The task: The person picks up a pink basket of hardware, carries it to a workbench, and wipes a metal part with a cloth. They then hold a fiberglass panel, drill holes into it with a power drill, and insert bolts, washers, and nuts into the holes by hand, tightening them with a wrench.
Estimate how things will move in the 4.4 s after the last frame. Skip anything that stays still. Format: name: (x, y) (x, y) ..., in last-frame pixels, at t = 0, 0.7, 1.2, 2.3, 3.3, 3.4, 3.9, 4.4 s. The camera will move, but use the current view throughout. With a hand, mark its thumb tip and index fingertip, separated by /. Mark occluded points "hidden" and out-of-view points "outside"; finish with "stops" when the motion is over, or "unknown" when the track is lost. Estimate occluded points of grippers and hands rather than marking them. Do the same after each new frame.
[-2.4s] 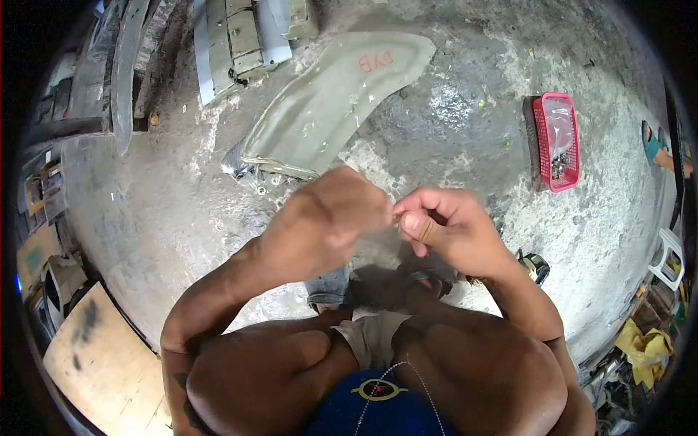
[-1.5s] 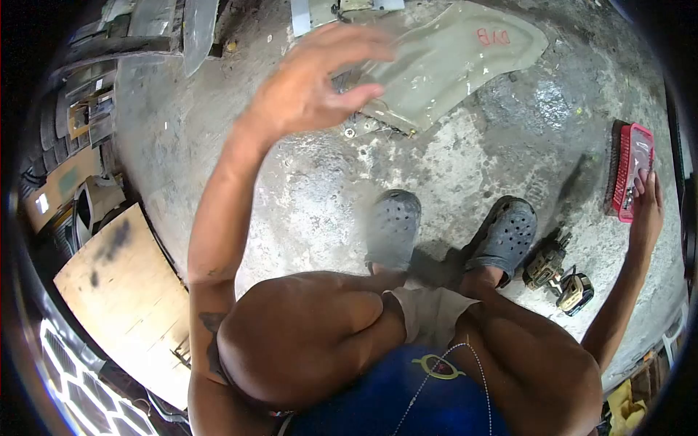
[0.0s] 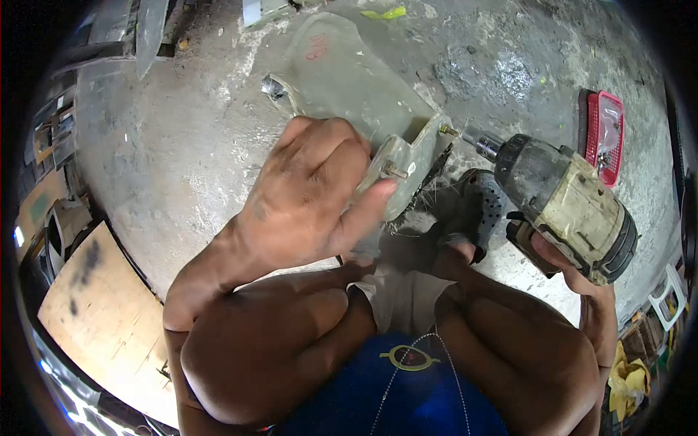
grey-green fiberglass panel: (354, 96) (351, 84) (327, 82) (363, 86) (356, 75) (356, 75) (378, 72) (371, 77)
cordless impact driver: (562, 205) (547, 185) (544, 165) (542, 225) (534, 188) (536, 183) (553, 174) (577, 177)
steel bolt: (397, 172) (397, 172) (397, 172) (397, 172) (403, 137) (407, 134) hidden hidden
left hand: (380, 188)/(364, 162) (391, 174)/(370, 162) (394, 181)/(363, 175) (411, 207)/(383, 168) (407, 177)/(384, 145) (413, 173)/(388, 144) (438, 177)/(431, 143) (618, 158)/(622, 164)
right hand: (541, 246)/(539, 223) (549, 224)/(541, 206) (546, 210)/(536, 194) (539, 303)/(526, 267) (510, 236)/(502, 213) (509, 230)/(503, 211) (505, 218)/(490, 186) (516, 213)/(514, 172)

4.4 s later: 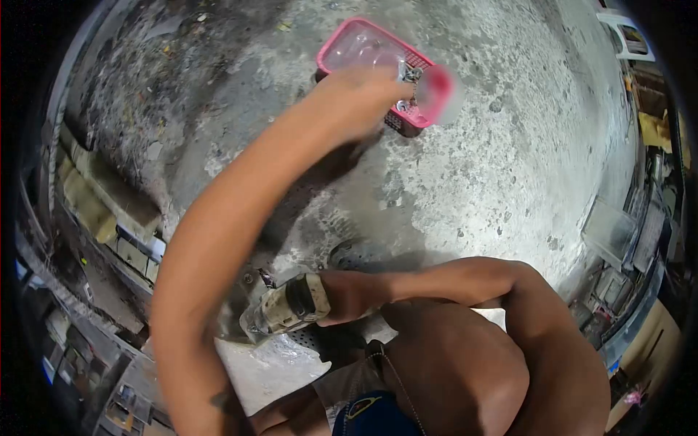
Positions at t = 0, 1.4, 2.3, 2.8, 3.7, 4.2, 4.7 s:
grey-green fiberglass panel: (234, 307) (234, 307) (234, 307) (234, 307) (206, 330) (210, 333) (214, 329)
cordless impact driver: (290, 305) hidden (327, 304) (311, 291) (324, 283) (321, 274) (318, 276)
left hand: (386, 101)/(399, 93) (410, 97)/(413, 93) (412, 92)/(436, 89) (188, 283)/(182, 264) (247, 370)/(249, 365) (244, 354)/(249, 365) (242, 351)/(250, 358)
right hand: (324, 321)/(297, 299) (320, 324)/(301, 307) (314, 323)/(302, 309) (329, 322)/(307, 311) (335, 311)/(327, 302) (336, 305)/(330, 300) (337, 309)/(322, 294)

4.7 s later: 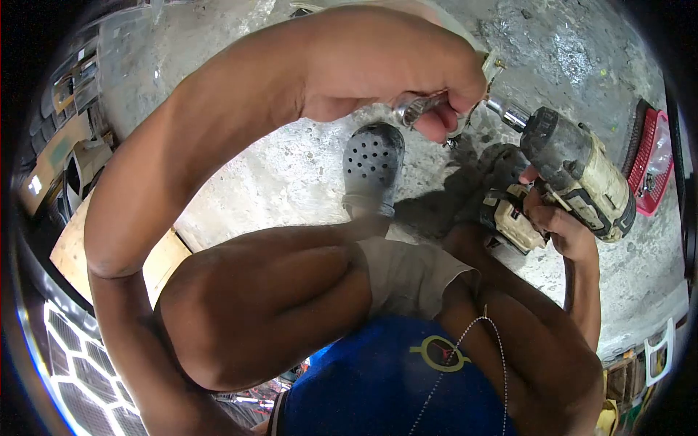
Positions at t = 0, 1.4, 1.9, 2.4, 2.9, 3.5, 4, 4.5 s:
grey-green fiberglass panel: (445, 19) (407, 66) (412, 78) stops
cordless impact driver: (576, 177) (572, 131) (559, 128) (547, 132) (547, 131) (542, 128) stops
small steel wrench: (421, 106) (461, 63) (464, 63) (452, 65) (452, 64) (448, 64) (456, 69) (452, 70)
left hand: (482, 100)/(471, 121) (485, 71)/(479, 81) (482, 72)/(478, 86) (476, 75)/(471, 87) (477, 71)/(470, 83) (466, 72)/(460, 86) (472, 87)/(459, 102) (467, 74)/(459, 87)
right hand: (539, 212)/(529, 178) (564, 162)/(541, 142) (551, 157)/(528, 139) (534, 154)/(517, 134) (534, 155)/(515, 138) (537, 150)/(523, 141) (532, 150)/(517, 141) (525, 153)/(520, 148)

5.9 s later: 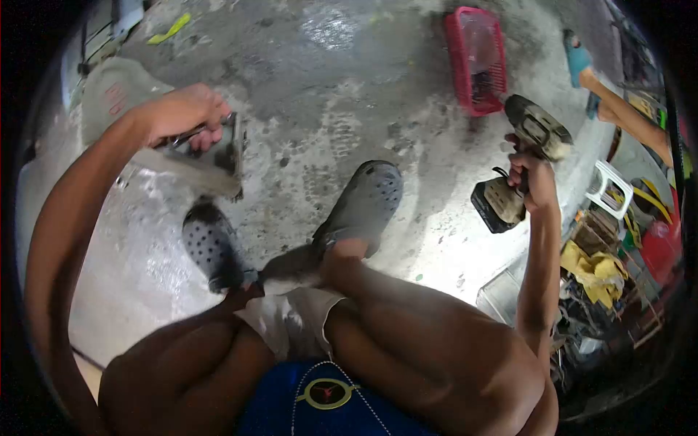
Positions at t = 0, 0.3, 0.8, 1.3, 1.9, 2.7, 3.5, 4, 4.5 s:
grey-green fiberglass panel: (164, 150) (168, 161) (162, 167) (162, 166) (163, 151) stops
cordless impact driver: (537, 131) (398, 119) (307, 139) (297, 139) (356, 130) (417, 174) (415, 185) stops
small steel wrench: (196, 131) (203, 129) (211, 129) (216, 129) (185, 120) (229, 94) (138, 106) (142, 129) (201, 105)
steel bolt: hidden hidden hidden hidden hidden hidden (181, 75) (189, 99) (218, 120)
small metal nut: hidden hidden hidden hidden (265, 116) (265, 116) (254, 115) (248, 120) (241, 113)
left hand: (216, 121)/(226, 116) (224, 120)/(226, 125) (231, 123)/(227, 134) (228, 124)/(228, 139) (215, 112)/(215, 125) (225, 116)/(236, 99) (173, 97)/(177, 87) (183, 119)/(190, 107) (213, 128)/(210, 128)
right hand: (513, 156)/(506, 137) (396, 151)/(375, 143) (315, 162)/(292, 157) (307, 167)/(296, 163) (367, 162)/(341, 152) (440, 181)/(440, 145) (267, 122)/(264, 112) (256, 119)/(257, 106) (251, 109)/(247, 110)

